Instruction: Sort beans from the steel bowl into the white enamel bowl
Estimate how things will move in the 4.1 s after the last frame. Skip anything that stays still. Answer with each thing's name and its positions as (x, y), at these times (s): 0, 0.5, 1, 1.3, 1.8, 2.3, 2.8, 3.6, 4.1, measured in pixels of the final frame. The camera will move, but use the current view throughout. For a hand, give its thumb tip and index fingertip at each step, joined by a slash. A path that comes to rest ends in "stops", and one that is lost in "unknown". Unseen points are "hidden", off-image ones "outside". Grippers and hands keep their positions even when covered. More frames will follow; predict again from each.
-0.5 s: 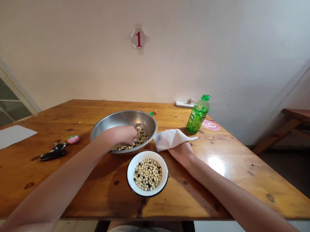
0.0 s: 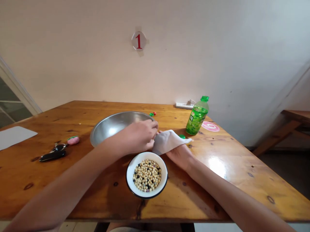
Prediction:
white cloth: (170, 141) (174, 141) (176, 140) (178, 142) (163, 168) (157, 171) (178, 133) (189, 134) (185, 133)
left hand: (155, 138)/(154, 139) (166, 139)/(165, 140) (167, 135)/(165, 136) (166, 132)/(164, 132) (135, 137)/(133, 135) (127, 149)/(131, 150) (128, 153)/(133, 146) (129, 150)/(133, 150) (131, 150)/(133, 149)
right hand: (169, 132)/(165, 131) (168, 136)/(170, 135) (171, 134)/(171, 131) (172, 135)/(173, 130) (160, 152)/(163, 147) (155, 156)/(151, 148) (176, 129)/(176, 129) (187, 132)/(187, 131) (180, 130)/(184, 126)

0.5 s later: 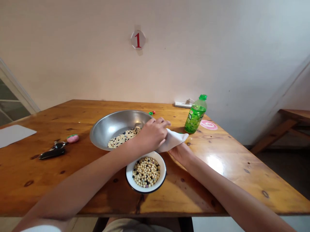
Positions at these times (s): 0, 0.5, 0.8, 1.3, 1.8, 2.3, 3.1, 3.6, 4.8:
white cloth: (172, 139) (174, 138) (176, 140) (161, 165) (155, 168) (176, 131) (187, 132) (182, 131) (173, 135)
left hand: (164, 137)/(163, 138) (165, 133)/(163, 134) (164, 130)/(162, 131) (134, 136)/(132, 134) (126, 147)/(130, 148) (127, 151)/(132, 145) (128, 148)/(131, 148) (130, 148)/(132, 148) (155, 131)/(153, 130)
right hand: (166, 134)/(168, 133) (169, 132)/(169, 129) (170, 133)/(171, 128) (158, 149)/(161, 145) (153, 154)/(149, 146) (174, 127)/(174, 127) (184, 131)/(185, 130) (178, 129)/(182, 124) (171, 115)/(167, 114)

